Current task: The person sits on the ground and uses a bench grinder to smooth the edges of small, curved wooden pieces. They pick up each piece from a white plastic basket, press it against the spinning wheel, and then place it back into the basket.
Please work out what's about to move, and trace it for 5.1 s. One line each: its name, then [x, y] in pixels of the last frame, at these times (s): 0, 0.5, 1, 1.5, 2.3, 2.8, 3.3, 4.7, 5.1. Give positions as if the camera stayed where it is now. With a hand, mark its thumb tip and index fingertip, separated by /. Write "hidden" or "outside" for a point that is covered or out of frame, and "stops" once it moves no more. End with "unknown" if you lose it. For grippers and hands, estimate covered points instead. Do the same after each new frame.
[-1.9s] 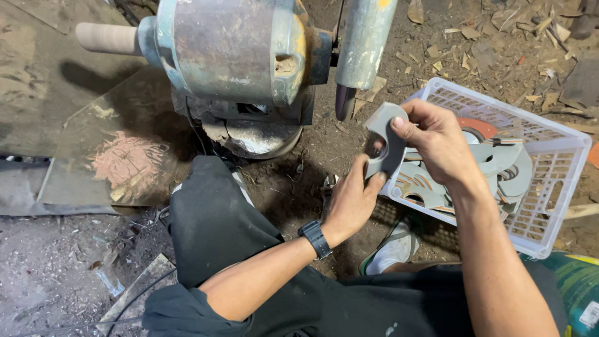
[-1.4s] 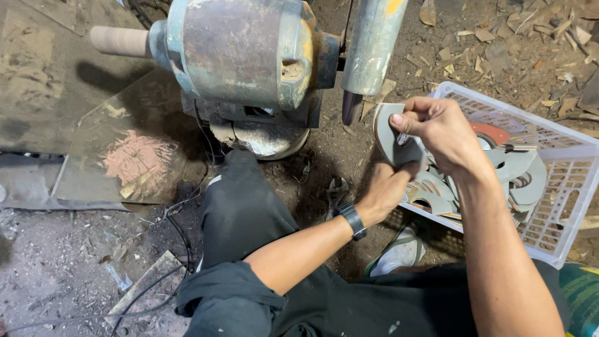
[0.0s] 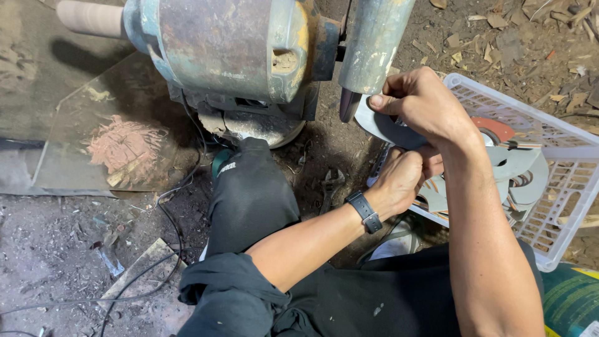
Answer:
grey C-shaped laminated piece with orange-striped edge: [388, 130] [381, 145] [362, 156] [367, 136] [384, 119] [379, 129] [386, 139] [398, 143] [398, 131]
left hand: [433, 155]/[423, 162] [409, 168]/[420, 172] [375, 177]/[382, 189] [376, 157]/[382, 166] [388, 141]/[395, 151] [389, 151]/[395, 159] [413, 164]/[416, 172] [453, 149]/[455, 134] [457, 141]/[455, 146]
right hand: [372, 102]/[381, 110] [369, 99]/[373, 113] [369, 103]/[369, 119] [391, 80]/[385, 97] [415, 57]/[403, 81] [398, 70]/[392, 83] [382, 92]/[379, 103] [382, 122]/[388, 129] [379, 105]/[385, 96]

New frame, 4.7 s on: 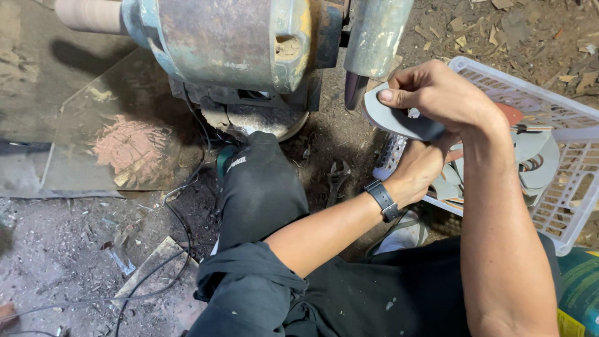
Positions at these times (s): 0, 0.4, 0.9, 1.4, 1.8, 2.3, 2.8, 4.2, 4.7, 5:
grey C-shaped laminated piece with orange-striped edge: [401, 123] [400, 111] [381, 118] [376, 99] [383, 94] [394, 110] [397, 141] [408, 125] [434, 107] [449, 99]
left hand: [457, 125]/[459, 111] [461, 119]/[459, 124] [407, 141]/[408, 153] [389, 119]/[386, 135] [393, 115]/[392, 129] [379, 156]/[367, 161] [406, 174]/[402, 183] [431, 144]/[440, 150] [458, 121]/[465, 127] [472, 113]/[477, 122]
right hand: [384, 101]/[390, 108] [380, 84]/[386, 75] [382, 64]/[384, 83] [398, 29]/[390, 55] [409, 19]/[399, 51] [425, 77]/[402, 95] [425, 158]/[435, 120] [414, 77]/[410, 88] [442, 44]/[432, 48] [457, 33]/[447, 34]

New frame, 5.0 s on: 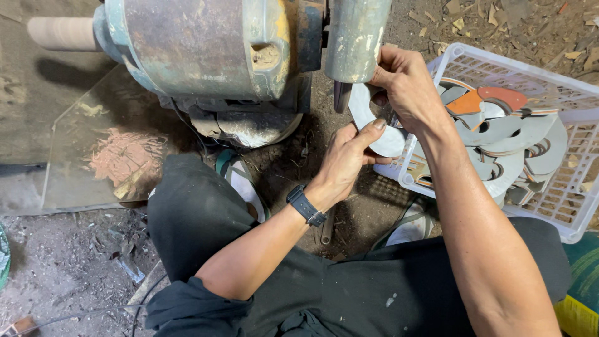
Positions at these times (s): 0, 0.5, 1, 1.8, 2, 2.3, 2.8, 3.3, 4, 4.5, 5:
grey C-shaped laminated piece with orange-striped edge: [363, 113] [360, 124] [356, 134] [356, 123] [356, 117] [355, 119] [366, 130] [380, 142] [372, 141] [371, 129] [364, 118]
left hand: [378, 123]/[389, 128] [379, 139]/[390, 140] [375, 156]/[384, 162] [372, 131]/[382, 138] [371, 126]/[381, 131] [370, 129]/[380, 133] [371, 164]/[361, 166] [400, 184]/[384, 169] [364, 152]/[378, 144] [360, 155]/[369, 155] [353, 139]/[361, 141]
right hand: [360, 68]/[355, 68] [358, 85]/[356, 94] [357, 107]/[355, 110] [355, 84]/[354, 93] [356, 78]/[354, 83] [355, 79]/[353, 84] [375, 109]/[372, 120] [391, 110]/[376, 117] [383, 116]/[379, 97] [365, 100]/[361, 99] [356, 82]/[353, 83]

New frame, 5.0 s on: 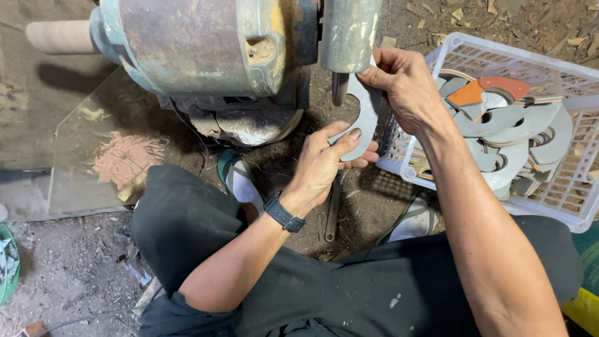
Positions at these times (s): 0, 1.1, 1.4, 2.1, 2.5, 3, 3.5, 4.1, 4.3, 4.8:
grey C-shaped laminated piece with orange-striped edge: [369, 109] [369, 108] [368, 119] [383, 125] [369, 114] [370, 110] [381, 110] [403, 109] [402, 107] [401, 100]
left hand: [358, 131]/[367, 133] [359, 132]/[367, 130] [359, 145]/[367, 144] [368, 153]/[378, 156] [359, 134]/[367, 136] [358, 132]/[367, 131] [357, 157]/[352, 153] [429, 141]/[430, 136] [430, 138]/[433, 130] [430, 130]/[434, 124]
right hand: [360, 70]/[356, 71] [359, 71]/[354, 71] [359, 85]/[356, 87] [381, 103]/[376, 96] [359, 79]/[356, 79] [358, 75]/[356, 77] [393, 99]/[377, 96] [378, 85]/[380, 99] [371, 85]/[375, 97] [371, 79]/[372, 89]

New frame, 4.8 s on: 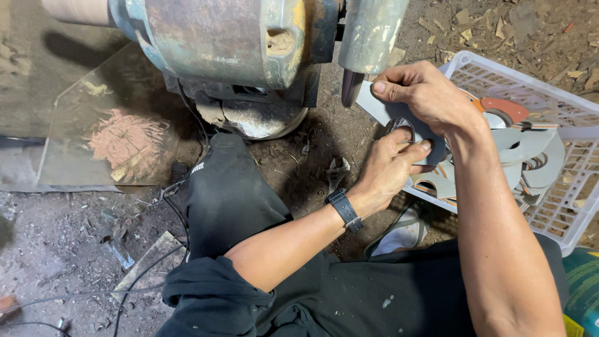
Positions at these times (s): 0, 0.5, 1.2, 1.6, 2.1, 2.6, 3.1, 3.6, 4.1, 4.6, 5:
grey C-shaped laminated piece with orange-striped edge: [402, 111] [402, 110] [403, 109] [393, 121] [375, 118] [373, 113] [384, 129] [385, 139] [404, 121] [404, 117] [403, 113]
left hand: [428, 144]/[432, 139] [426, 143]/[429, 139] [425, 141]/[426, 139] [396, 159]/[398, 160] [361, 152]/[367, 151] [357, 143]/[353, 126] [334, 157]/[339, 143] [360, 174]/[361, 170] [426, 158]/[432, 157] [430, 151]/[442, 151] [431, 148]/[441, 148]
right hand: [376, 87]/[376, 98] [375, 84]/[388, 102] [378, 82]/[376, 92] [374, 87]/[378, 102] [372, 80]/[369, 92] [379, 76]/[375, 85] [403, 133]/[393, 115] [400, 131]/[392, 127] [379, 96]/[381, 109] [370, 94]/[376, 100] [370, 89]/[380, 97]

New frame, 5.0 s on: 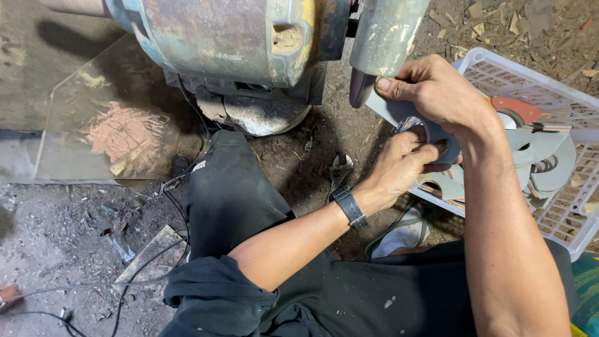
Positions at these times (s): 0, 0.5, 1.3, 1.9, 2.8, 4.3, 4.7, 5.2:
grey C-shaped laminated piece with orange-striped edge: [412, 112] [410, 115] [382, 115] [383, 120] [359, 170] [279, 222] hidden hidden
grey curved laminated piece with tan patch: [443, 183] [443, 183] [443, 183] [443, 183] [443, 183] [443, 183] [438, 183] [469, 147]
left hand: [440, 148]/[450, 148] [420, 154]/[425, 155] [367, 146]/[372, 152] [345, 156]/[340, 142] [315, 142]/[324, 138] [300, 204]/[310, 192] [346, 208]/[352, 190] [390, 175]/[389, 180]
right hand: [378, 87]/[388, 94] [384, 80]/[379, 84] [377, 66]/[372, 73] [422, 101]/[405, 93] [399, 190]/[397, 203] [440, 154]/[439, 148] [427, 187]/[452, 181] [489, 162]/[513, 154]

